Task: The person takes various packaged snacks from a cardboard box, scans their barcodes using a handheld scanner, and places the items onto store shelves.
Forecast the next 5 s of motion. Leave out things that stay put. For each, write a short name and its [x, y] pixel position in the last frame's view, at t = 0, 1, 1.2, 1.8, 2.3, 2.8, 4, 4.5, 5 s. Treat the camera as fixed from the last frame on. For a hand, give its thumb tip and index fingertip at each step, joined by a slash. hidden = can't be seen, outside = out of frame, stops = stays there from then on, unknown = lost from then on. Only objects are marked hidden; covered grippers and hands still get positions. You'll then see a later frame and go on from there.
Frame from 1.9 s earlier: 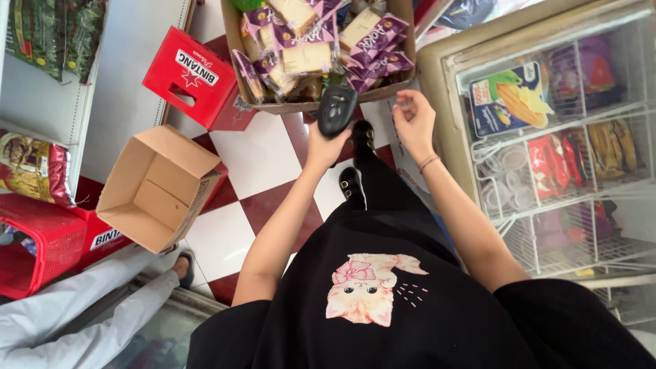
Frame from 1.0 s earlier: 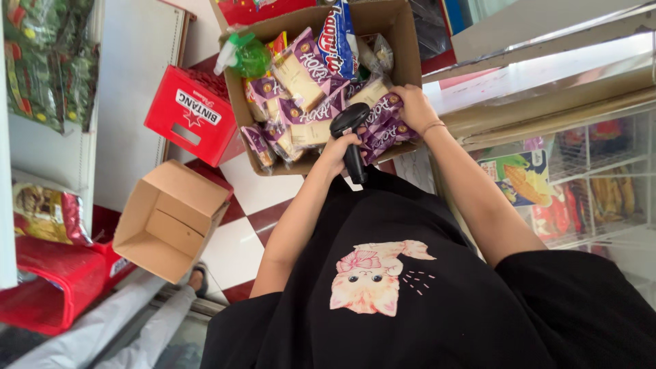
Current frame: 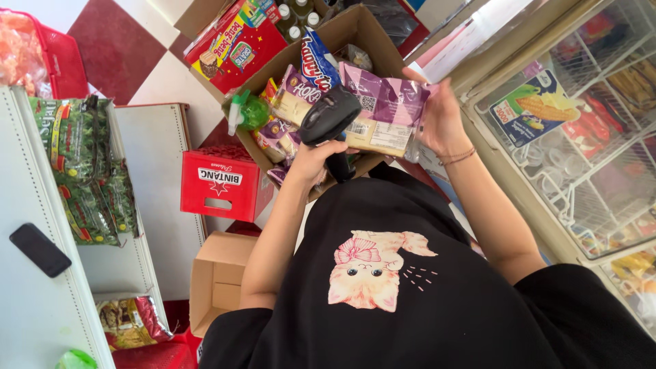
black handheld barcode scanner: [329, 121] [429, 150] [449, 161] [469, 127] outside hidden outside [335, 106] [307, 87]
purple Aoka bread packet: [381, 111] [450, 89] [488, 84] [569, 138] outside hidden hidden hidden hidden
left hand: [345, 148]/[346, 127] [429, 170]/[433, 136] [445, 189]/[439, 109] [458, 167]/[492, 127] outside unknown
right hand: [436, 83]/[405, 74] [480, 106]/[452, 93] [499, 133]/[468, 97] [542, 171]/[585, 124] outside unknown

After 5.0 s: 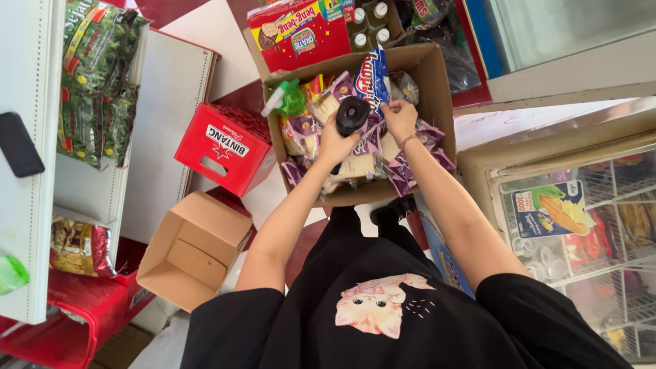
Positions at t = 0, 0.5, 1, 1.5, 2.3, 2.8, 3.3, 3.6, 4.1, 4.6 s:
black handheld barcode scanner: [351, 116] [347, 116] [410, 180] [434, 160] [395, 167] [387, 203] [326, 154] [334, 173] [427, 254] hidden
blue Happy Tos chip bag: [372, 80] [402, 89] [478, 121] [543, 223] [501, 168] [436, 140] [423, 197] [518, 316] outside hidden
left hand: [359, 131]/[347, 107] [356, 132]/[348, 117] [390, 193]/[412, 163] [423, 189]/[430, 161] [403, 194]/[394, 155] [383, 222]/[381, 197] [346, 182]/[347, 142] [342, 209]/[372, 160] [425, 300]/[467, 255] unknown
right hand: [383, 104]/[388, 108] [417, 110]/[416, 99] [488, 120]/[478, 109] [500, 178]/[510, 166] [459, 156]/[484, 107] [426, 107]/[452, 70] [414, 188]/[439, 131] [469, 244]/[530, 171] [567, 316]/[599, 256] unknown

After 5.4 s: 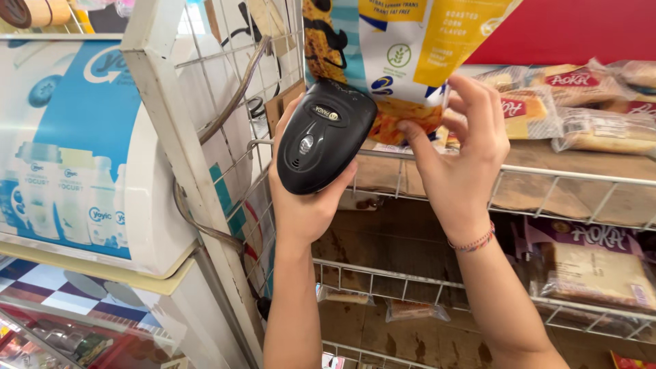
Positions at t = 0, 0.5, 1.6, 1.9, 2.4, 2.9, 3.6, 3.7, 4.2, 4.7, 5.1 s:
black handheld barcode scanner: [325, 136] [342, 131] [328, 149] [332, 149] [336, 150] [340, 150] [341, 156] [339, 156] [335, 155] [287, 352] outside
blue Happy Tos chip bag: [395, 51] [377, 66] [400, 100] [394, 101] [386, 103] [347, 95] [359, 101] [358, 99] [350, 106] hidden hidden
left hand: [356, 165]/[307, 98] [365, 154]/[332, 116] [349, 168]/[324, 137] [350, 172]/[326, 139] [351, 174]/[328, 138] [353, 175]/[329, 135] [354, 181]/[326, 137] stops
right hand: [406, 122]/[445, 82] [393, 126]/[408, 98] [383, 139]/[412, 116] [380, 147]/[406, 126] [404, 142]/[414, 121] [400, 129]/[392, 110] [373, 145]/[389, 125] [377, 149]/[392, 117] [375, 154]/[376, 117] [288, 236]/[295, 207] outside

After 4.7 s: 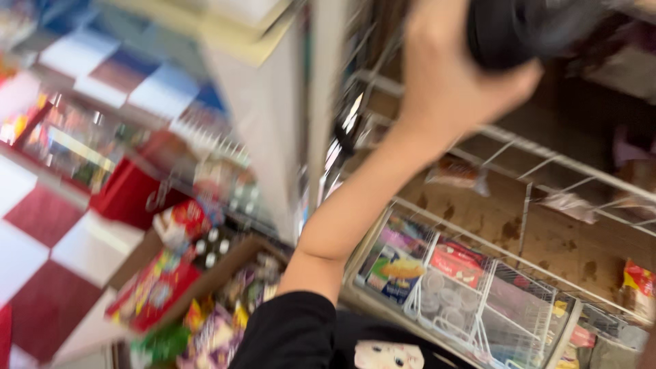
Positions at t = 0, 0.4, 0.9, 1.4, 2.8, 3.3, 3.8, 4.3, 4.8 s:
black handheld barcode scanner: [366, 182] [313, 280] [203, 332] [166, 339] [195, 288] [228, 282] [226, 293] [256, 279] [365, 216]
purple Aoka bread packet: hidden [206, 363] [206, 363] [227, 352] [278, 275] [275, 273] [276, 282] [313, 297] [433, 218]
right hand: [400, 61]/[415, 24] [365, 242]/[368, 236] [236, 306]/[232, 291] [222, 328]/[229, 325] [266, 266]/[279, 248] [269, 268]/[289, 248] [268, 283]/[276, 251] [334, 298]/[346, 267] [455, 239]/[469, 217]

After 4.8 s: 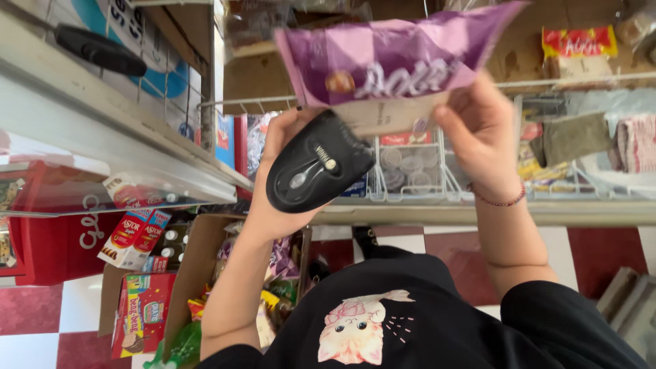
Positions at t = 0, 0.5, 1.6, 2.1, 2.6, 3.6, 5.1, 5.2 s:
black handheld barcode scanner: [319, 163] outside outside outside [350, 171] [248, 297] [185, 303] [189, 310]
purple Aoka bread packet: [395, 72] outside outside hidden hidden hidden hidden hidden
yellow Happy Tos chip bag: [254, 269] [254, 269] [254, 269] [254, 269] [254, 269] [266, 262] [256, 233] [254, 230]
left hand: [342, 192]/[325, 133] outside outside outside [364, 190]/[351, 174] [260, 298]/[254, 298] [200, 326]/[211, 307] [203, 331]/[213, 312]
right hand: [437, 111]/[441, 71] outside outside outside unknown

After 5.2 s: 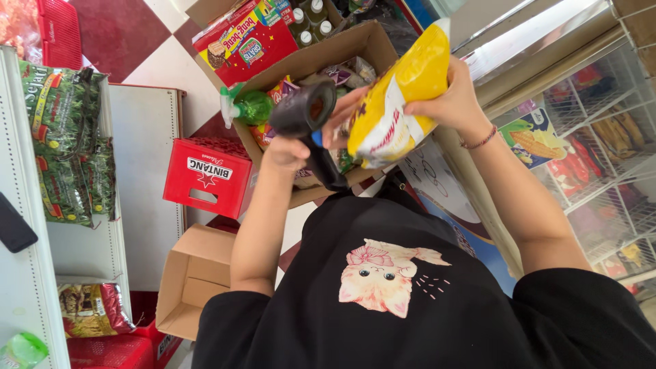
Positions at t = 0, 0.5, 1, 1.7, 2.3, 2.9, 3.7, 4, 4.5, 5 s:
black handheld barcode scanner: [305, 118] [351, 136] [311, 121] [353, 150] [276, 127] [331, 173] outside hidden hidden hidden
yellow Happy Tos chip bag: [400, 99] [404, 63] [381, 62] [360, 50] [344, 75] [460, 149] hidden hidden hidden hidden
left hand: [302, 150]/[322, 142] [357, 171]/[352, 112] [329, 158]/[335, 117] [357, 167]/[351, 150] [300, 163]/[309, 102] [358, 201]/[378, 115] outside unknown
right hand: [403, 115]/[407, 70] [443, 45]/[426, 33] [389, 104]/[381, 75] [380, 55]/[369, 44] [404, 110]/[423, 59] [423, 197]/[458, 118] outside unknown

